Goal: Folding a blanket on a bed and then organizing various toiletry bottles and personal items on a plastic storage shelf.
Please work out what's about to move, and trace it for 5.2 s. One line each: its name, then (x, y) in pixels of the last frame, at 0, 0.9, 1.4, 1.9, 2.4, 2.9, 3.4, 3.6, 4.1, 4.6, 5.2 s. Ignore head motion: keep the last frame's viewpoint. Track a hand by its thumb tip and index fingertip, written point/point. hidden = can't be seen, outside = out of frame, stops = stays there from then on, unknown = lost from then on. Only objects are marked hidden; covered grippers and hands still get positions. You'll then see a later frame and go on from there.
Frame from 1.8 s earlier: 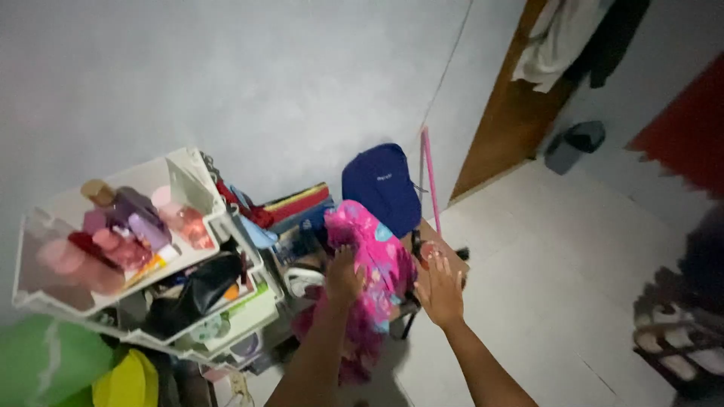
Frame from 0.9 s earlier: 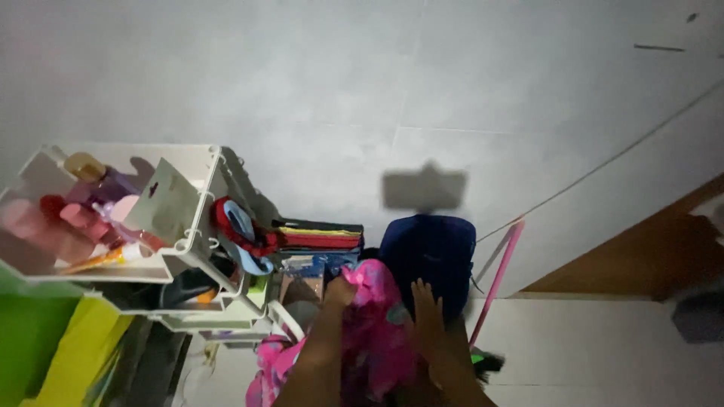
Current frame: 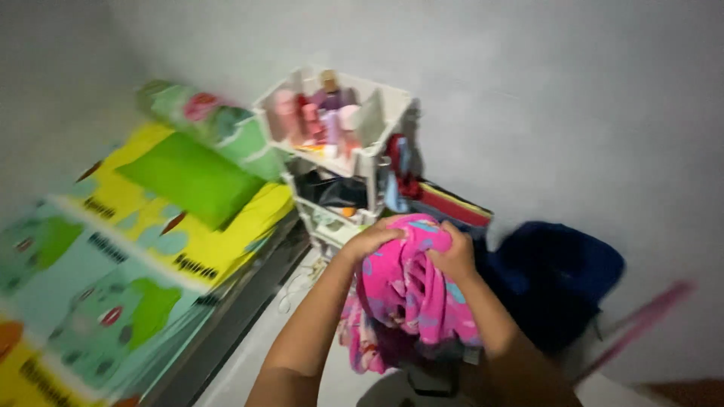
pink Frozen fleece blanket: (407, 288) outside outside outside outside outside outside outside outside outside outside
left hand: (410, 230)/(417, 215) outside outside outside outside outside outside outside outside outside outside
right hand: (426, 249)/(434, 232) (89, 341)/(78, 323) outside (64, 203)/(64, 198) (109, 205)/(108, 200) outside outside outside outside outside outside

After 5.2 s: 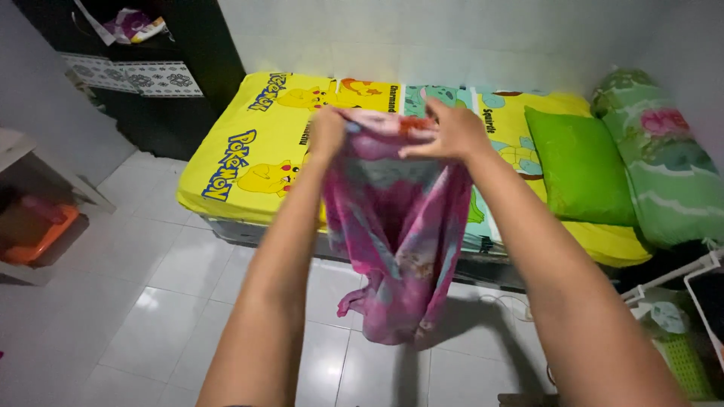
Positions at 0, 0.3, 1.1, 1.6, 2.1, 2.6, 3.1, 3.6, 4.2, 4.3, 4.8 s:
pink Frozen fleece blanket: (396, 220) (386, 204) (381, 245) (376, 223) (359, 220) (389, 246) (368, 237) (363, 230) (374, 267) (374, 273) (375, 259)
left hand: (332, 114)/(341, 119) (309, 70)/(313, 81) (379, 168)/(367, 140) (348, 125)/(357, 120) (248, 119)/(250, 112) (394, 161)/(387, 133) (341, 141)/(346, 141) (297, 141)/(301, 141) (388, 195)/(379, 167) (393, 193)/(394, 157) (370, 163)/(370, 159)
right hand: (401, 158)/(427, 118) (469, 159)/(463, 156) (416, 140)/(412, 136) (423, 149)/(420, 141) (488, 186)/(490, 184) (406, 146)/(410, 149) (423, 181)/(423, 177) (465, 184)/(462, 184) (406, 175)/(411, 173) (393, 171)/(396, 173) (400, 165)/(387, 159)

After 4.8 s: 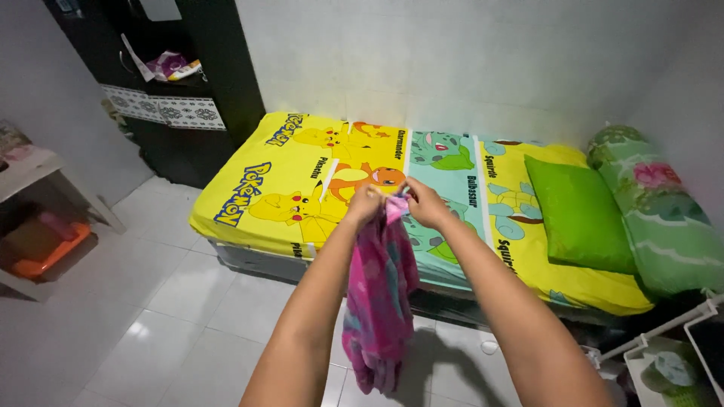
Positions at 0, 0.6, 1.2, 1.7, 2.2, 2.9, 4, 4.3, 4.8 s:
pink Frozen fleece blanket: (381, 288) (380, 272) (394, 280) (397, 260) (407, 251) (383, 281) (377, 261) (358, 252) (343, 275)
left hand: (381, 197)/(381, 193) (380, 183)/(372, 147) (394, 219)/(382, 199) (358, 237)/(351, 229) (314, 242)/(313, 243) (390, 177)/(387, 166) (360, 131)/(363, 129) (313, 94)/(317, 86) (246, 77)/(251, 71)
right hand: (410, 199)/(398, 193) (393, 198)/(399, 210) (405, 160)/(400, 173) (430, 150)/(423, 160) (456, 145)/(452, 155) (406, 172)/(402, 167) (371, 183)/(369, 186) (361, 279)/(361, 269) (435, 318)/(438, 320)

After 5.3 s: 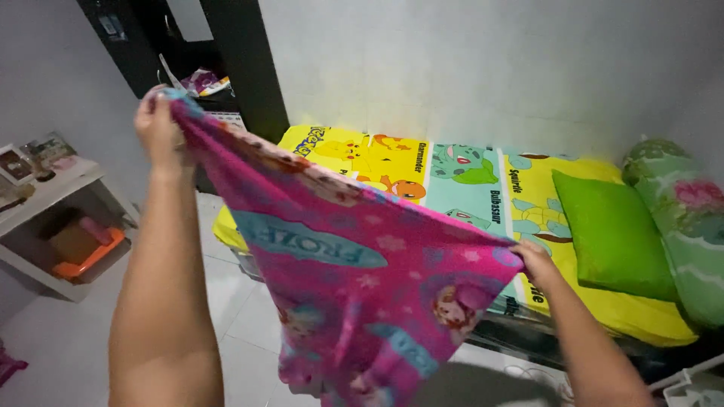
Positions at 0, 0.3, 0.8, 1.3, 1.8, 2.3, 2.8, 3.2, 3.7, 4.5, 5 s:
pink Frozen fleece blanket: (351, 271) (332, 285) (341, 284) (353, 300) (393, 300) (396, 273) (370, 262) (370, 270) (395, 276) (374, 309) (395, 302)
left hand: (163, 96)/(166, 88) (107, 108)/(108, 101) (120, 134)/(117, 124) (108, 197)/(105, 184) (405, 186)/(400, 170) (376, 169)/(379, 165) (327, 163)/(331, 157) (294, 167)/(285, 163) (175, 164)/(175, 181) (305, 183)/(300, 173) (406, 214)/(405, 209)
right hand: (509, 249)/(512, 252) (493, 318)/(492, 309) (563, 296)/(573, 285) (601, 251)/(595, 251) (438, 178)/(441, 180) (412, 233)/(422, 233) (442, 235)/(444, 237) (497, 188)/(499, 182) (609, 172)/(623, 154) (504, 198)/(499, 202) (432, 195)/(429, 204)

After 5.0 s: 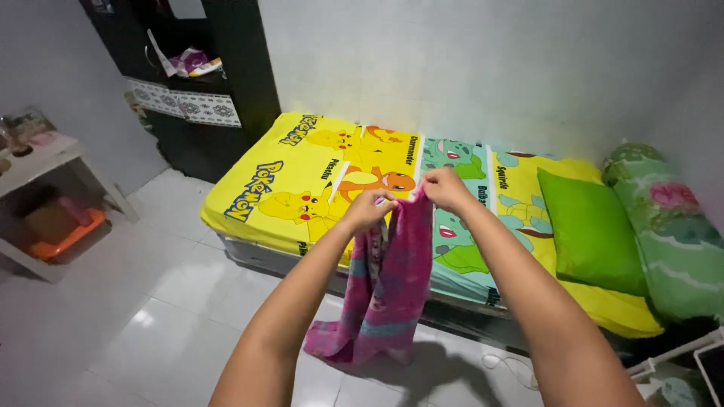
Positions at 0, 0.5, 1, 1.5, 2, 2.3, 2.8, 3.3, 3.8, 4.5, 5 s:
pink Frozen fleece blanket: (385, 288) (388, 301) (401, 282) (392, 288) (390, 285) (388, 284) (391, 272) (383, 260) (340, 232) (350, 228) (376, 227)
left hand: (399, 203)/(398, 198) (378, 204)/(370, 188) (203, 197)/(194, 197) (211, 177)/(208, 194) (315, 180)/(315, 178) (373, 179)/(361, 165) (394, 164)/(399, 160) (357, 120)/(364, 121) (259, 83)/(256, 80) (192, 85)/(205, 91) (306, 133)/(287, 98)
right hand: (425, 186)/(421, 194) (438, 205)/(437, 209) (628, 197)/(630, 193) (581, 186)/(576, 195) (476, 183)/(477, 177) (424, 174)/(427, 172) (396, 172)/(404, 168) (386, 245)/(396, 237) (402, 288)/(404, 271) (470, 178)/(465, 159) (512, 130)/(513, 125)

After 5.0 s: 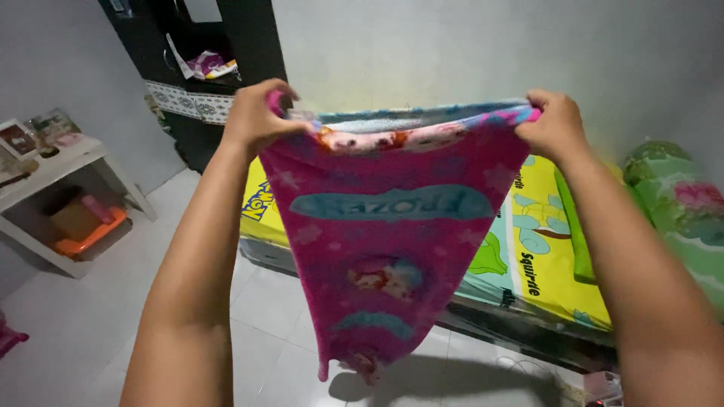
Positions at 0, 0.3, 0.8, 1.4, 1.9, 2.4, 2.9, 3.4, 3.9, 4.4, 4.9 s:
pink Frozen fleece blanket: (385, 226) (393, 247) (406, 226) (349, 190) (382, 270) (423, 261) (390, 235) (370, 237) (410, 296) (420, 291) (396, 269)
left hand: (314, 131)/(295, 97) (412, 175)/(404, 112) (409, 105)/(394, 112) (331, 32)/(323, 29) (302, 170)/(291, 146) (399, 190)/(401, 186) (370, 158)/(372, 150) (306, 149)/(306, 149) (329, 181)/(311, 178) (366, 160)/(370, 152) (424, 203)/(431, 177)
right hand: (525, 127)/(526, 122) (445, 126)/(446, 115) (419, 167)/(475, 105) (413, 280)/(401, 281) (419, 218)/(419, 214) (418, 204)/(419, 189) (447, 236)/(446, 229) (467, 257)/(468, 256) (451, 210)/(449, 215) (463, 178)/(462, 183) (424, 169)/(422, 182)

